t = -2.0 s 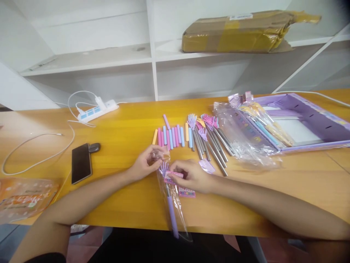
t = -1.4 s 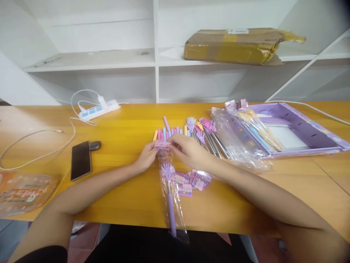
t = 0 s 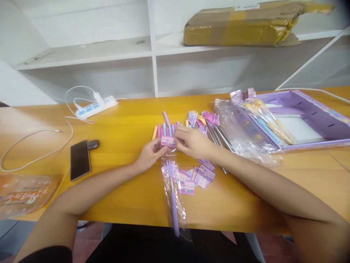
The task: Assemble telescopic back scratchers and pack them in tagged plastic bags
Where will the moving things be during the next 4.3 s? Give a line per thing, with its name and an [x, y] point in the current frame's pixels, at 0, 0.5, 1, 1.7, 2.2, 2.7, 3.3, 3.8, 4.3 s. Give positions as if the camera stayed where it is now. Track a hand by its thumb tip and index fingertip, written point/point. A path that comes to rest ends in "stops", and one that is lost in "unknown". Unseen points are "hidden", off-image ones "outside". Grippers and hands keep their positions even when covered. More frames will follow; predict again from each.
clear bag with purple back scratcher: [173, 193] [173, 193] [173, 194] [173, 194] [172, 193] [171, 193] [173, 185] [169, 188] [168, 188]
pink paper tag: [168, 142] [168, 142] [167, 143] [167, 144] [167, 148] [164, 151] [167, 143] stops
left hand: [169, 148]/[169, 142] [170, 148]/[170, 143] [170, 148]/[168, 146] [169, 148]/[170, 143] [168, 146]/[166, 144] [162, 141]/[161, 145] [170, 148]/[167, 144] [169, 148]/[167, 145] [170, 148]/[166, 147]
right hand: [175, 140]/[177, 144] [171, 143]/[167, 139] [172, 144]/[167, 140] [171, 146]/[164, 143] [174, 143]/[168, 144] [172, 148]/[165, 148] [175, 140]/[165, 140] [176, 149]/[170, 152] [176, 153]/[175, 156]

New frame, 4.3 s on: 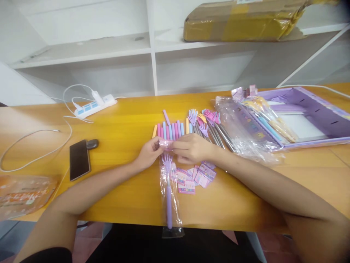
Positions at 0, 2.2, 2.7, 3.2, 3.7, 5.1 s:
clear bag with purple back scratcher: [168, 187] [266, 115] [268, 115] stops
pink paper tag: [166, 145] [250, 92] [254, 89] stops
yellow handle grip: [155, 131] [155, 131] [155, 131] [150, 133] [147, 129] [153, 136]
telescopic metal rod with yellow claw: [213, 132] [213, 132] [213, 132] [213, 132] [211, 130] [186, 122]
left hand: [170, 147]/[166, 146] [168, 155]/[173, 153] [149, 131]/[148, 131] [150, 138]/[152, 132] [147, 134]/[148, 126] [156, 137]/[160, 132]
right hand: [176, 152]/[175, 155] [274, 94]/[283, 95] [217, 116]/[222, 120] [202, 119]/[210, 126] [201, 122]/[209, 123] [197, 105]/[194, 117]

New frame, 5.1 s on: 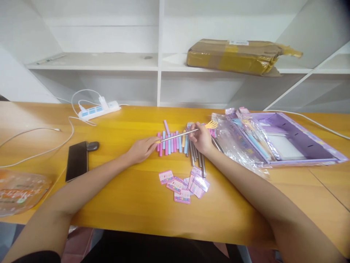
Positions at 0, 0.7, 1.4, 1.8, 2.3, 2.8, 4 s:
yellow handle grip: [155, 143] [153, 144] [154, 149] [153, 151] [155, 154] [158, 157] [161, 150]
telescopic metal rod with yellow claw: [187, 133] [186, 134] [187, 141] [191, 142] [194, 147] [194, 149] [188, 141]
left hand: [156, 144]/[160, 140] [156, 145]/[158, 142] [157, 150]/[159, 146] [158, 151]/[159, 147] [159, 157]/[160, 155] [162, 160]/[161, 159] [164, 148]/[160, 151]
right hand: [197, 119]/[193, 129] [196, 120]/[189, 133] [193, 134]/[186, 148] [198, 132]/[189, 150] [199, 139]/[191, 155] [194, 143]/[190, 156] [205, 130]/[200, 134]

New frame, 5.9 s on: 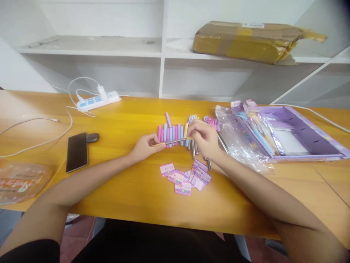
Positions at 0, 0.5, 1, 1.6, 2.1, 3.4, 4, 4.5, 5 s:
yellow handle grip: [159, 145] [159, 145] [160, 146] [156, 135] hidden [58, 62] [83, 63] [153, 79] [147, 88]
telescopic metal rod with yellow claw: [183, 140] [182, 142] [180, 143] [180, 132] [186, 109] [204, 53] [219, 62] [188, 72] [178, 87]
left hand: [167, 147]/[155, 146] [167, 147]/[156, 146] [169, 148]/[157, 147] [166, 134]/[162, 133] [167, 117]/[163, 122] [71, 62]/[72, 70] [81, 63]/[85, 71] [155, 79]/[151, 93] [151, 90]/[146, 94]
right hand: [193, 132]/[190, 139] [189, 135]/[186, 142] [186, 138]/[183, 144] [185, 128]/[183, 121] [197, 111]/[191, 117] outside/[332, 51] [347, 73]/[345, 73] [211, 71]/[201, 77] [193, 90]/[190, 95]

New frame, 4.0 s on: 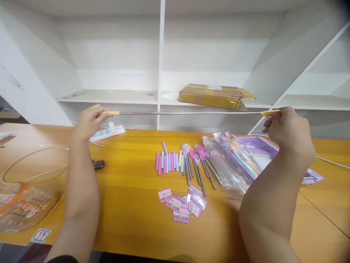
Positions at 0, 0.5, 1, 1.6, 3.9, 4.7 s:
yellow handle grip: [111, 113] [154, 123] [150, 127] [140, 122] [130, 120] [156, 133]
telescopic metal rod with yellow claw: [194, 113] [175, 119] [170, 127] [170, 124] [191, 115] [173, 132]
left hand: [110, 113]/[110, 117] [155, 123]/[152, 130] [153, 129]/[149, 130] [143, 126]/[148, 128] [134, 120]/[135, 123] [158, 135]/[158, 137]
right hand: [275, 119]/[273, 120] [189, 119]/[185, 121] [181, 129]/[180, 131] [189, 128]/[184, 129] [245, 114]/[240, 115] [181, 133]/[183, 136]

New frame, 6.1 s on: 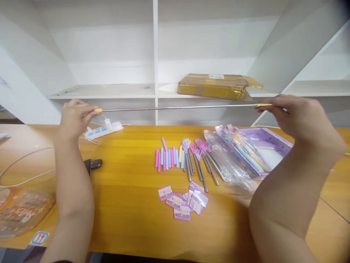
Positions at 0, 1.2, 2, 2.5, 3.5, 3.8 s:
yellow handle grip: [96, 111] [99, 109] [92, 109] [118, 106] [148, 120] [147, 124]
telescopic metal rod with yellow claw: [186, 107] [178, 108] [181, 102] [176, 102] [171, 120] [167, 126]
left hand: [98, 109]/[100, 111] [102, 109]/[102, 110] [98, 109]/[98, 111] [122, 107]/[122, 109] [149, 121]/[149, 121] [148, 124]/[148, 124]
right hand: [264, 108]/[256, 111] [254, 109]/[249, 109] [259, 99]/[258, 94] [227, 101]/[227, 102] [198, 121]/[195, 123] [227, 120]/[222, 121]

